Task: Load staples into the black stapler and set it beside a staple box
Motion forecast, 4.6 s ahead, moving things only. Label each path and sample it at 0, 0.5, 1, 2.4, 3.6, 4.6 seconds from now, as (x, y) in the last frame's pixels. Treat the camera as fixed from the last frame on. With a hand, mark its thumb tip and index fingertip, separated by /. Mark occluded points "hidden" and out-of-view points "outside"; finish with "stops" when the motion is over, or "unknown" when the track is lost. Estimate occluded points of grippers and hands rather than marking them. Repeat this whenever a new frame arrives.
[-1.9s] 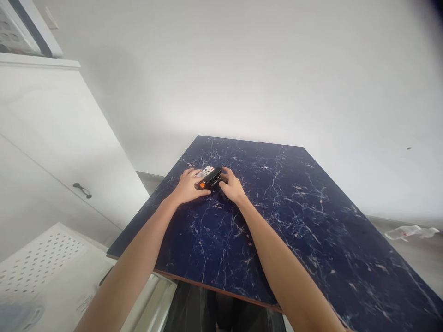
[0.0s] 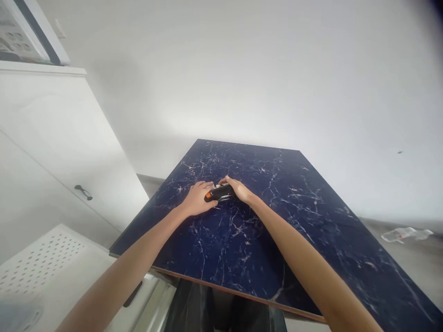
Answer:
black stapler with orange button: (220, 194) (251, 206) stops
red and white staple box: hidden (236, 194) (235, 195) (246, 193) (243, 188) (254, 193)
small white box with dark picture: (222, 185) (255, 199) stops
left hand: (217, 203)/(218, 190) (232, 198)/(233, 198) (231, 202)/(235, 193) (243, 187)/(243, 185) (238, 182)/(237, 181) (249, 194)/(248, 190)
right hand: (227, 176)/(220, 186) (271, 193)/(261, 197) (267, 191)/(257, 197) (262, 198)/(256, 196) (279, 187)/(288, 197) (269, 191)/(268, 193)

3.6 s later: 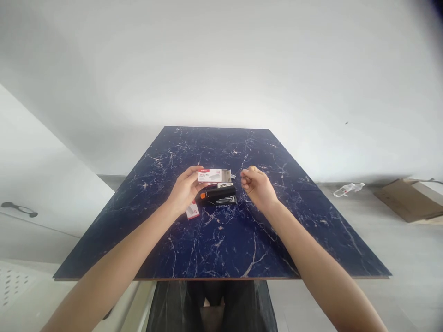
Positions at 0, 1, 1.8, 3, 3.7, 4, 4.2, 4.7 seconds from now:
red and white staple box: (211, 175) (221, 179) (207, 181) stops
strip of metal staples: hidden (234, 176) (229, 172) hidden hidden (245, 191) (243, 188) (239, 196)
left hand: (202, 171)/(202, 169) (212, 181)/(212, 177) (200, 185)/(201, 185) (204, 195)/(206, 190) stops
right hand: (243, 170)/(253, 178) (234, 175)/(234, 177) (230, 173)/(231, 172) (248, 193)/(250, 197) (243, 200)/(242, 196) (252, 193)/(248, 184) (245, 189)/(244, 188) (243, 198)/(244, 196)

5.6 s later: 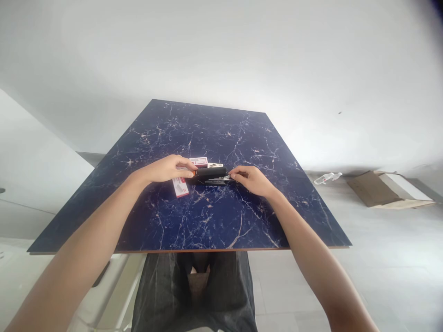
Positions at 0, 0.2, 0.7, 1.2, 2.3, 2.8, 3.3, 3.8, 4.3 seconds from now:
black stapler with orange button: (210, 173) (210, 174) (210, 175) (210, 174) (209, 175) (211, 172) (228, 179) (228, 179) (231, 177)
red and white staple box: (180, 186) (180, 186) (180, 186) (180, 186) (180, 186) (180, 186) (185, 187) (191, 190) (234, 193)
left hand: (195, 175)/(196, 171) (195, 174)/(196, 171) (195, 175)/(196, 172) (195, 175)/(196, 172) (196, 183)/(199, 174) (210, 188)/(211, 174) (198, 193)/(194, 174) (192, 195)/(192, 185) (204, 177)/(203, 166)
right hand: (234, 176)/(229, 177) (234, 174)/(232, 174) (233, 179)/(230, 178) (234, 178)/(231, 181) (242, 167)/(245, 171) (215, 177)/(225, 152) (244, 160)/(238, 151) (238, 165)/(240, 147) (230, 175)/(232, 152)

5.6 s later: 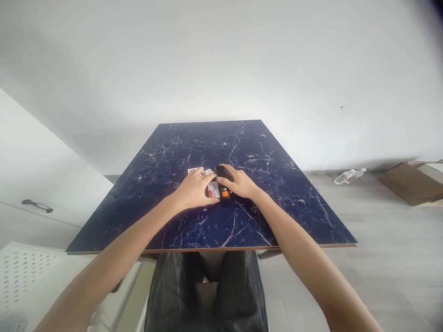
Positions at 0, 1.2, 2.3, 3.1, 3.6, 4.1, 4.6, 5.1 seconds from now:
black stapler with orange button: (224, 184) (223, 182) (223, 184) (223, 185) (245, 172) (279, 159) (277, 162) (277, 162)
red and white staple box: (213, 191) (213, 191) (213, 191) (213, 191) (239, 188) (272, 171) (268, 172) (268, 172)
red and white staple box: hidden (210, 189) (212, 190) (212, 190) (235, 179) (270, 163) stops
small white box with dark picture: (209, 174) (207, 173) (207, 175) (211, 178) (233, 168) (266, 155) (260, 157) (260, 157)
left hand: (219, 201)/(218, 178) (208, 203)/(214, 177) (202, 183)/(210, 170) (203, 195)/(208, 172) (236, 194)/(230, 160) (269, 175)/(264, 150) (203, 172)/(205, 167) (206, 171)/(207, 160)
right hand: (219, 179)/(219, 167) (219, 179)/(219, 168) (218, 179)/(220, 171) (219, 179)/(221, 167) (243, 182)/(246, 164) (277, 164)/(291, 150) (205, 172)/(203, 169) (210, 172)/(207, 160)

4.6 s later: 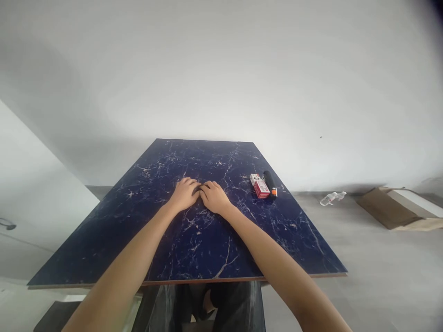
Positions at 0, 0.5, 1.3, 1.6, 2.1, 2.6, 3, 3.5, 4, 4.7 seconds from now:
black stapler with orange button: (270, 184) (270, 184) (270, 184) (270, 184) (270, 184) (267, 183) (231, 179) (160, 183) (152, 184) (155, 186)
red and white staple box: (262, 195) (262, 195) (262, 195) (262, 195) (262, 195) (259, 194) (224, 193) (152, 197) hidden hidden
red and white staple box: (262, 186) (262, 186) (262, 186) (262, 186) (262, 186) (259, 186) (224, 184) (152, 187) (146, 186) (148, 182)
small white box with dark picture: (255, 179) (255, 179) (255, 179) (255, 179) (255, 179) (253, 178) (217, 175) (157, 176) (150, 176) (155, 176)
left hand: (198, 190)/(201, 185) (201, 189)/(203, 178) (208, 190)/(207, 182) (205, 184)/(199, 168) (202, 187)/(203, 181) (140, 174)/(129, 160) (150, 179)/(143, 168) (146, 178)/(151, 177) (152, 195)/(155, 175) (150, 183)/(152, 178)
right hand: (201, 191)/(199, 187) (206, 190)/(203, 178) (212, 193)/(212, 181) (212, 190)/(213, 172) (213, 187)/(212, 177) (262, 181)/(266, 184) (229, 178)/(232, 180) (162, 179)/(170, 179) unknown

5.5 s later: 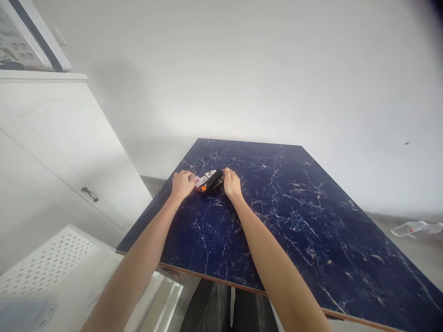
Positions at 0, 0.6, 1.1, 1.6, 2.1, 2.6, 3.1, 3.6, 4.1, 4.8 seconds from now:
red and white staple box: hidden hidden hidden hidden hidden hidden (200, 186) (206, 177) (216, 180) (219, 177)
red and white staple box: (201, 181) (204, 180) (216, 182) (217, 178) (213, 177) (217, 176) (196, 179) hidden hidden hidden
left hand: (195, 178)/(196, 179) (201, 182)/(201, 182) (213, 177)/(211, 177) (211, 178)/(209, 177) (208, 174)/(206, 171) (212, 175)/(210, 174) (196, 179)/(192, 183) (204, 180)/(202, 180) (211, 179)/(214, 173) (211, 181)/(213, 173)
right hand: (228, 168)/(221, 171) (229, 168)/(221, 173) (223, 176)/(223, 172) (222, 177)/(221, 176) (226, 173)/(221, 178) (222, 177)/(220, 171) (223, 177)/(215, 180) (228, 176)/(223, 174) (223, 176)/(222, 175) (226, 176)/(226, 173)

